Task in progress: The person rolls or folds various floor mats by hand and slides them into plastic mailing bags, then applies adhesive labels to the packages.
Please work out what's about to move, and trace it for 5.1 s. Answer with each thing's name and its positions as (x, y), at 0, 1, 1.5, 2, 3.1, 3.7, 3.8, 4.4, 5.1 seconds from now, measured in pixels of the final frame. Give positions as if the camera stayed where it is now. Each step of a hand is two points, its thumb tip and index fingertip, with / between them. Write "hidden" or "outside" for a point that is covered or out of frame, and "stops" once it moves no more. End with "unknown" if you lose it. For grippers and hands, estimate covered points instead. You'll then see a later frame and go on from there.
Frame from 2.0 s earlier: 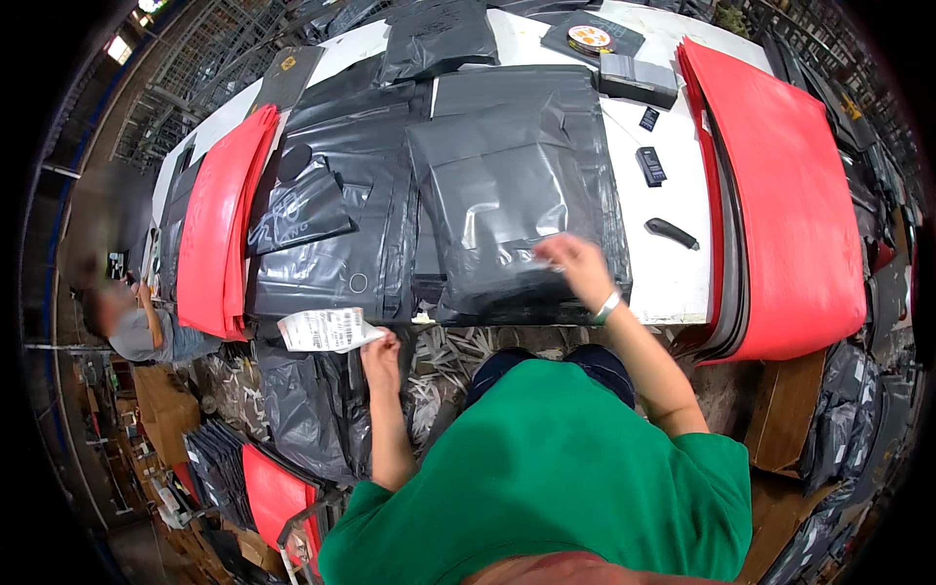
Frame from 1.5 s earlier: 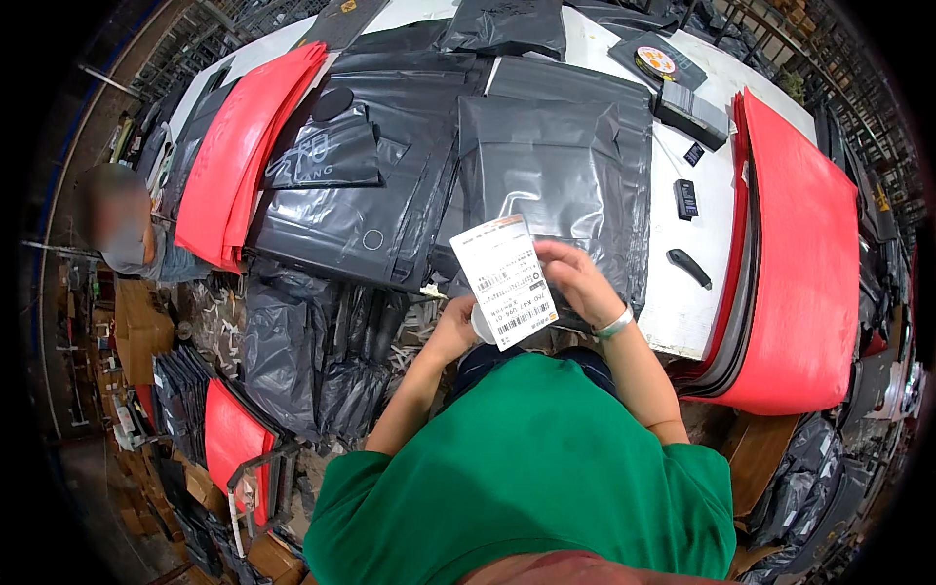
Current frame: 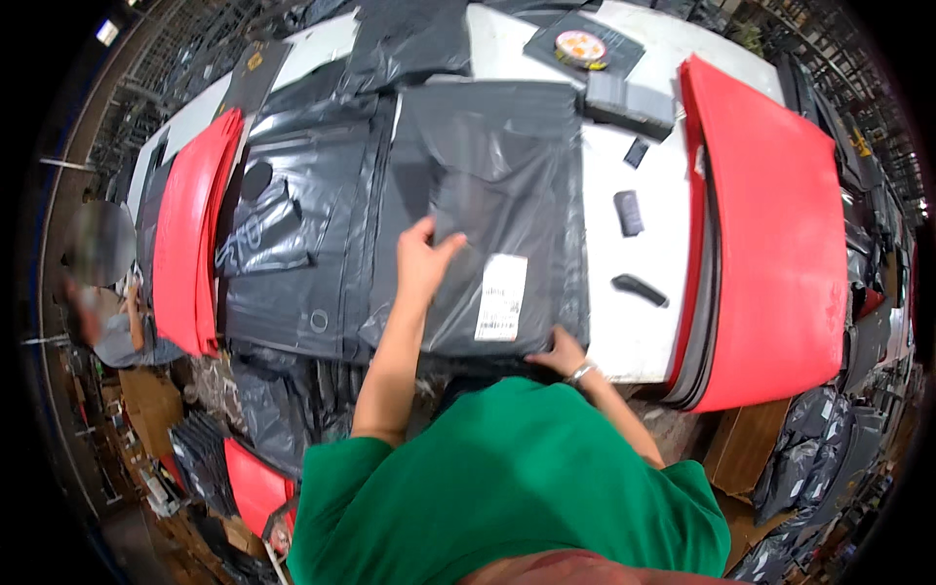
red floor mat with gold lettering: (772, 234) (772, 234) (795, 276) (792, 272) (794, 321) stops
white shipping label: hidden hidden (733, 239) (725, 232) (696, 278) (693, 326) stops
black utility knife: (639, 290) (639, 290) (639, 290) (639, 290) (639, 290) (645, 256) (649, 258) (638, 285) (633, 284)
left hand: (461, 241)/(453, 227) (589, 354)/(600, 349) (677, 358)/(681, 355) (711, 239)/(705, 242) (636, 234)/(633, 228) (611, 264)/(612, 257) (616, 268)/(618, 261) (605, 269)/(612, 260) (620, 210)/(610, 209)
right hand: (528, 360)/(551, 338) (714, 327)/(735, 318) (755, 328)/(744, 320) (739, 320)/(727, 315) unknown

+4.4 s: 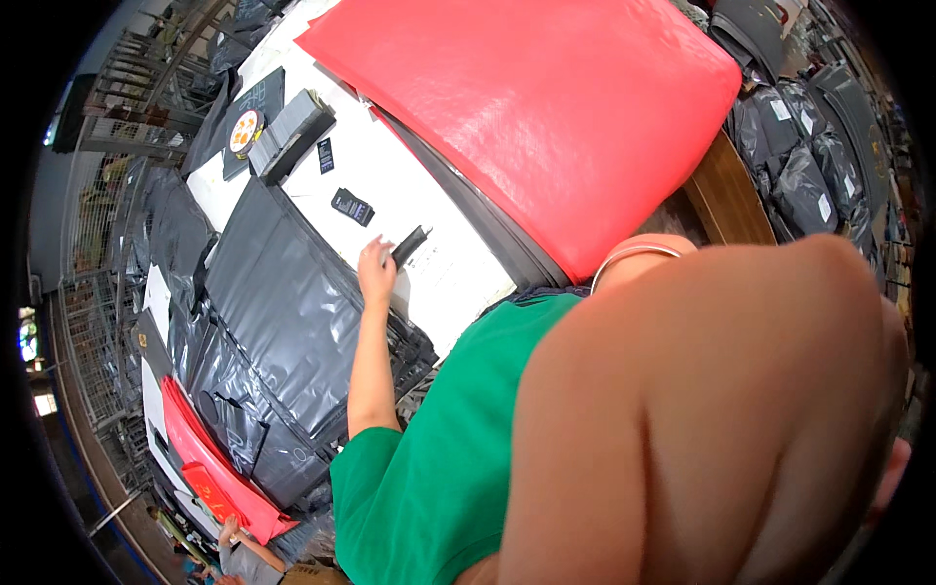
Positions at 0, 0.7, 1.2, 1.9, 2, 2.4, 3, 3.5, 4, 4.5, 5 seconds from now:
red floor mat with gold lettering: (534, 117) (534, 117) (534, 117) (522, 110) (526, 110) (510, 101) (622, 16) outside outside (690, 31) (677, 128)
small black tag: hidden hidden (348, 199) (348, 201) (352, 143) (597, 116) hidden hidden hidden hidden hidden
left hand: (388, 255)/(386, 242) (359, 203)/(356, 208) (359, 209)/(356, 212) (353, 205)/(348, 207) (367, 146)/(359, 147) (572, 243)/(592, 211) (419, 119)/(416, 94) (590, 61)/(585, 32) (539, 39)/(524, 19) (610, 140)/(605, 108) (615, 258)/(605, 280)
right hand: (812, 504)/(679, 463) (753, 284)/(628, 310) (603, 258)/(572, 275) (605, 279)/(593, 282) (623, 289)/(618, 286) (706, 275)/(719, 253) (781, 172)/(769, 181) (795, 200)/(784, 206) (708, 236)/(689, 250) (782, 255)/(788, 250) (530, 119)/(534, 102)

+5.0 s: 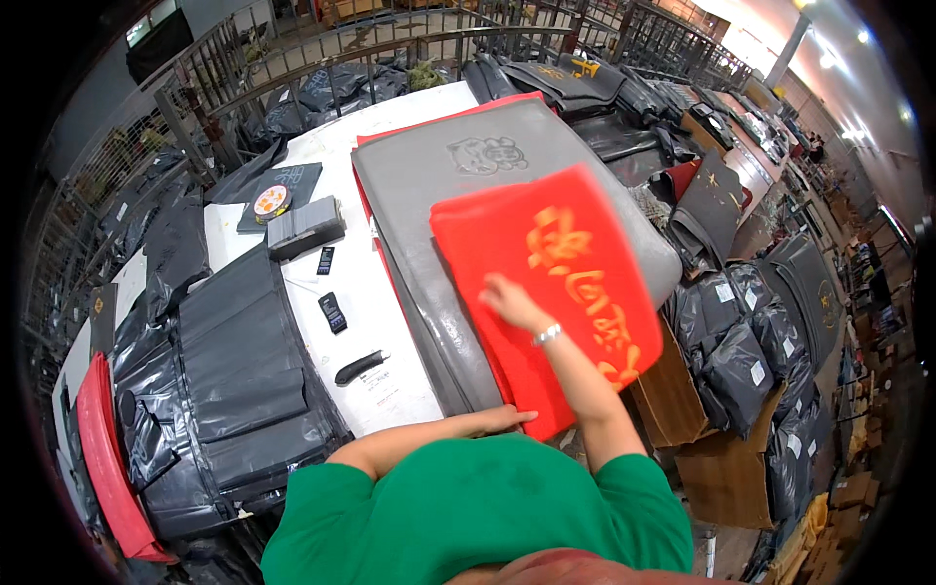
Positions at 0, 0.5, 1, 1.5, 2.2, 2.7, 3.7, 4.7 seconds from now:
red floor mat with gold lettering: (553, 292) (536, 304) (540, 287) (537, 304) (431, 432) (434, 458) (344, 432) (393, 445)
dark gray plastic mailing bag: (249, 373) (249, 373) (249, 373) (249, 373) (249, 373) (235, 397) (226, 401) (200, 435)
left hand: (534, 413)/(524, 433) (491, 309)/(494, 303) (502, 267)/(507, 275) (489, 288)/(484, 299) (285, 410)/(284, 402) (277, 487)/(274, 475) (289, 497)/(285, 480) (252, 491)/(256, 469)
right hand: (485, 290)/(492, 276) (588, 396)/(588, 387) (514, 298)/(520, 287) (603, 330)/(595, 329) (429, 454)/(425, 445) (400, 485)/(401, 473) (366, 455)/(356, 438) (369, 456)/(379, 440)

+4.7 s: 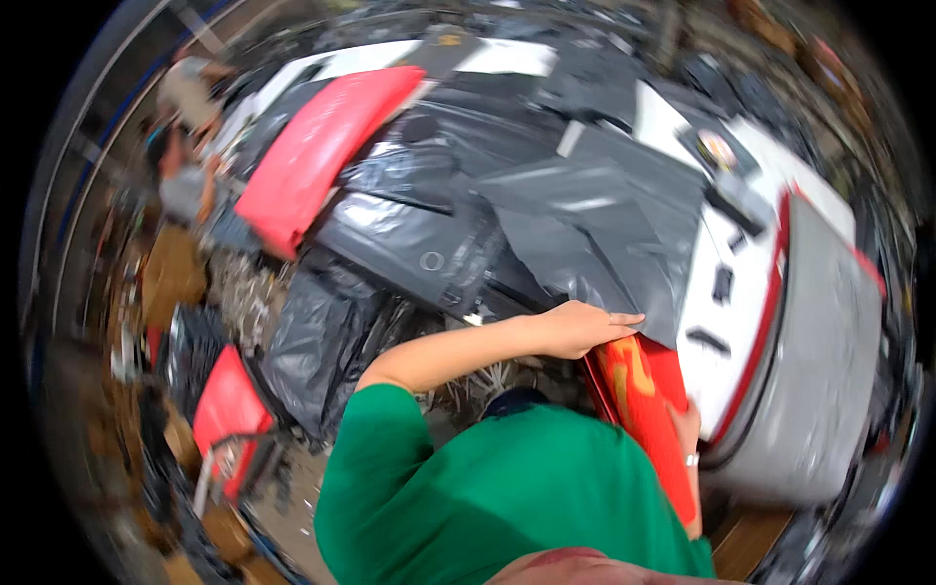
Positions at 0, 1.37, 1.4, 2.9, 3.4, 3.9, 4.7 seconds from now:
red floor mat with gold lettering: (643, 402) (566, 387) (563, 387) hidden hidden hidden hidden
dark gray plastic mailing bag: (600, 241) (603, 274) (600, 274) (604, 283) (592, 302) (590, 310) (602, 266)
left hand: (596, 335)/(630, 328) (493, 361)/(495, 352) (496, 352)/(497, 344) (638, 390)/(641, 378) (365, 427)/(358, 424) (476, 321)/(504, 303) (491, 280)/(488, 300)
right hand: (664, 403)/(674, 399) (641, 410)/(640, 399) (640, 404)/(640, 393) (633, 405)/(629, 401) (637, 422)/(630, 414) (682, 375)/(687, 353) (688, 318)/(677, 325)

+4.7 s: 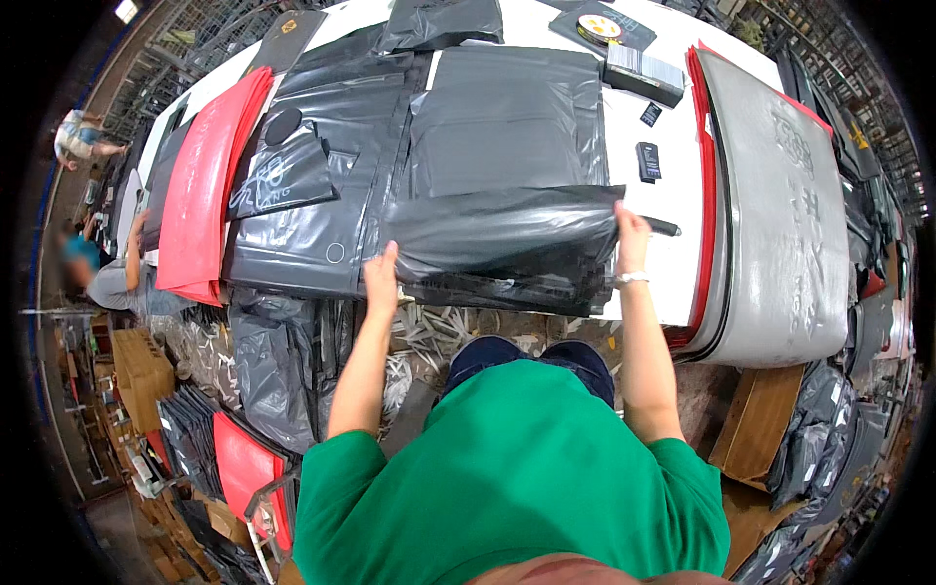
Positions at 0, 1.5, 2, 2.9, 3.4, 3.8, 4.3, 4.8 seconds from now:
dark gray plastic mailing bag: (505, 190) (498, 190) (498, 190) (498, 190) (502, 182) (606, 50) outside hidden
white shipping label: hidden (586, 240) (570, 244) (527, 212) (549, 217) (549, 217) hidden hidden
left hand: (396, 250)/(402, 271) (556, 285)/(560, 276) (540, 284)/(543, 285) (353, 341)/(354, 338) (453, 209)/(431, 199) (589, 120)/(587, 85) (580, 240)/(605, 230) (632, 349)/(642, 347)
right hand: (619, 212)/(611, 223) (595, 275)/(585, 270) (579, 277)/(570, 269) (514, 240)/(513, 221) (558, 289)/(566, 262) (566, 221)/(582, 195) (645, 78)/(634, 72) (708, 380)/(706, 372)

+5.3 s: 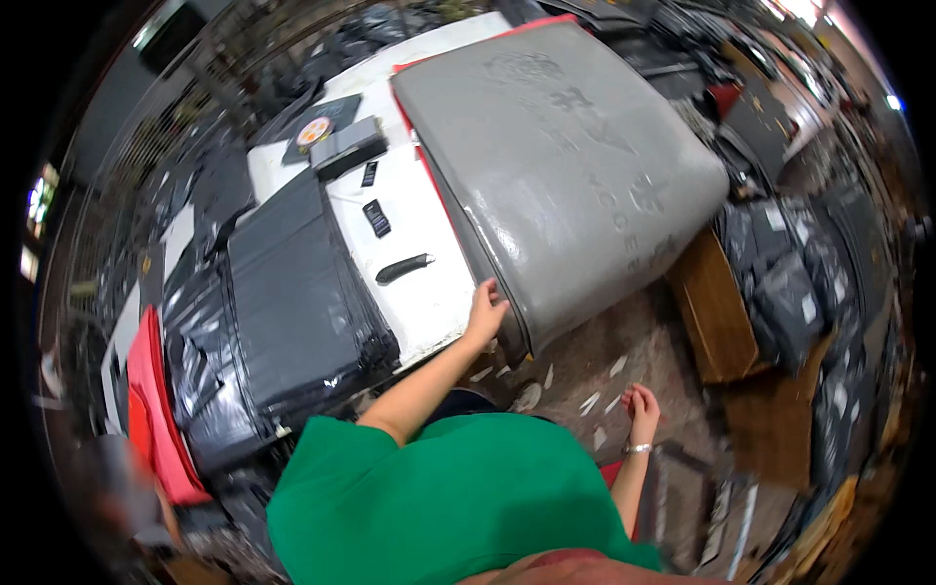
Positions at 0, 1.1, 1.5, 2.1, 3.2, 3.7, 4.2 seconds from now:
gray embossed floor mat: (563, 175) (540, 128) (511, 112) (512, 98) (521, 140) stops
white shipping label: hidden (406, 139) (406, 139) (430, 133) (416, 272) stops
left hand: (506, 304)/(495, 281) (501, 244)/(485, 217) (485, 219)/(480, 196) (429, 140)/(424, 144) (402, 267)/(397, 253) (388, 234)/(386, 224) (380, 229)/(382, 226)
right hand: (636, 390)/(632, 384) (492, 192)/(499, 187) (461, 169)/(458, 141) (472, 160)/(463, 136) (440, 282)/(442, 282) (618, 291)/(614, 291) (585, 331)/(567, 338)

